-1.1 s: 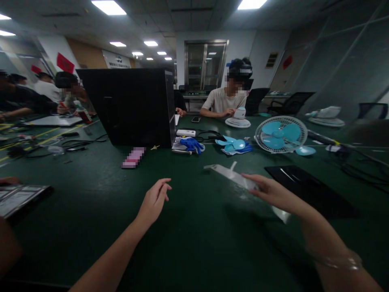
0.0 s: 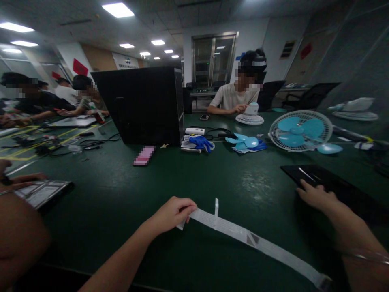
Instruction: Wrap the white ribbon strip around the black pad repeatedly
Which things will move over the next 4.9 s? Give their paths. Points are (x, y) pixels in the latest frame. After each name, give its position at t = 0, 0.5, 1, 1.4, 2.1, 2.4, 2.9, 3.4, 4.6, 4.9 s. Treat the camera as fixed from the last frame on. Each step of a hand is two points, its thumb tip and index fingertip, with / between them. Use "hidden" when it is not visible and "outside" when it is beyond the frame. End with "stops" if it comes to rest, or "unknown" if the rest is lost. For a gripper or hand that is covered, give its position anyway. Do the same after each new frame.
black rectangular pad: hidden (232, 179) (211, 191) (211, 191) (211, 191) (211, 191) (211, 191) (211, 191) (330, 183) (341, 187)
white ribbon strip: (244, 235) (242, 253) (231, 218) (229, 203) (229, 203) (230, 204) (229, 205) (229, 205) (317, 185) (324, 188)
left hand: (195, 208)/(198, 214) (197, 221)/(189, 225) (192, 199)/(188, 207) (190, 197)/(191, 201) (189, 198)/(190, 194) (190, 199)/(190, 195) (187, 192)/(185, 187) (181, 185)/(182, 182) (179, 186)/(180, 182) (178, 186)/(180, 182)

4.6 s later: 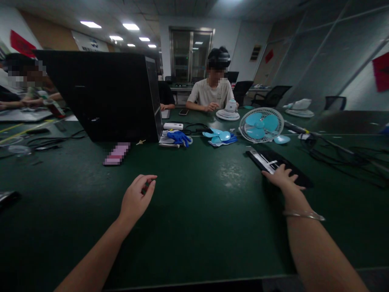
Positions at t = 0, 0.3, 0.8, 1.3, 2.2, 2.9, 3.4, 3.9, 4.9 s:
black rectangular pad: (279, 166) (286, 169) (285, 169) (285, 169) hidden (191, 179) stops
white ribbon strip: (272, 169) (277, 171) (276, 173) (205, 198) (213, 214) (205, 207) (207, 189) stops
left hand: (154, 182)/(156, 178) (153, 182)/(155, 177) (154, 182)/(156, 178) (156, 178)/(168, 182) (171, 201)/(174, 205) (169, 196)/(170, 198) (166, 191)/(170, 188) (169, 198)/(173, 190) (158, 185)/(163, 180)
right hand: (262, 167)/(284, 165) (270, 169)/(282, 169) (272, 173)/(279, 170) (212, 207)/(197, 195) unknown

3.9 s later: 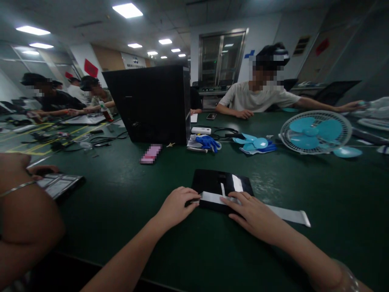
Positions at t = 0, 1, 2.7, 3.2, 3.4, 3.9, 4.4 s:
black rectangular pad: (222, 188) (222, 188) hidden (358, 196) (358, 196) (358, 196) (361, 197)
white ribbon strip: (241, 204) (242, 204) hidden hidden hidden (255, 220) (249, 224)
left hand: (199, 204)/(203, 197) (189, 190)/(192, 185) (189, 191)/(192, 184) (189, 192)/(192, 184) (190, 192)/(192, 184) (196, 196)/(203, 192) (203, 210)/(205, 213)
right hand: (231, 215)/(221, 198) (242, 206)/(235, 188) unknown

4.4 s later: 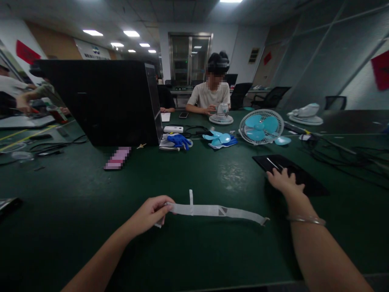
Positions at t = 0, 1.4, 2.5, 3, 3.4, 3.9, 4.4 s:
black rectangular pad: (288, 173) (185, 195) (185, 195) (185, 195) (185, 196) (208, 179) (276, 171)
white ribbon strip: (213, 211) (204, 215) (205, 205) (205, 206) (205, 206) (223, 190) (274, 177)
left hand: (172, 207)/(175, 210) (170, 205)/(169, 207) (170, 206)/(169, 203) (159, 193)/(160, 196) (157, 188)/(157, 191) (157, 189)/(158, 192) (159, 192)/(161, 194)
right hand: (265, 169)/(271, 167) (205, 215)/(190, 201) (199, 225)/(189, 207) (200, 219)/(190, 191) (202, 221)/(193, 190) (217, 196)/(216, 175) (269, 172)/(284, 172)

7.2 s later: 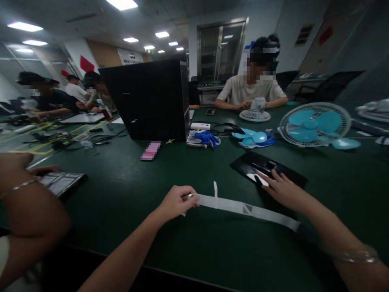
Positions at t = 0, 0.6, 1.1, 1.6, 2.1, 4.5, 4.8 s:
black rectangular pad: (267, 173) (217, 188) stops
white ribbon strip: (239, 208) (231, 212) (235, 201) (237, 203) (237, 202) (324, 177) (256, 191)
left hand: (199, 197)/(200, 201) (199, 200)/(199, 202) (197, 192)/(200, 195) (197, 193)/(196, 193) (198, 194)/(194, 197) (190, 186)/(192, 184) (189, 180)/(199, 178)
right hand: (262, 185)/(259, 173) (234, 208)/(220, 190) (237, 205)/(219, 200) (230, 212)/(218, 197) (232, 212)/(222, 189) (312, 176)/(316, 169) (260, 196)/(246, 181)

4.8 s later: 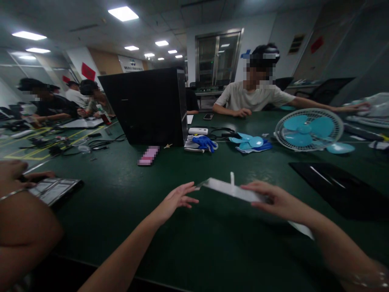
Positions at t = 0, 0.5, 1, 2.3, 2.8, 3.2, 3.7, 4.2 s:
black rectangular pad: (340, 188) (301, 180) (276, 175) (215, 193) stops
white ribbon strip: (252, 196) (237, 213) (242, 225) (231, 205) stops
left hand: (185, 186)/(195, 184) (197, 206)/(203, 206) (197, 212)/(205, 213) (194, 197)/(198, 197) (193, 204)/(194, 202) (186, 190)/(186, 193) (193, 198)/(190, 198) (197, 208)/(193, 204)

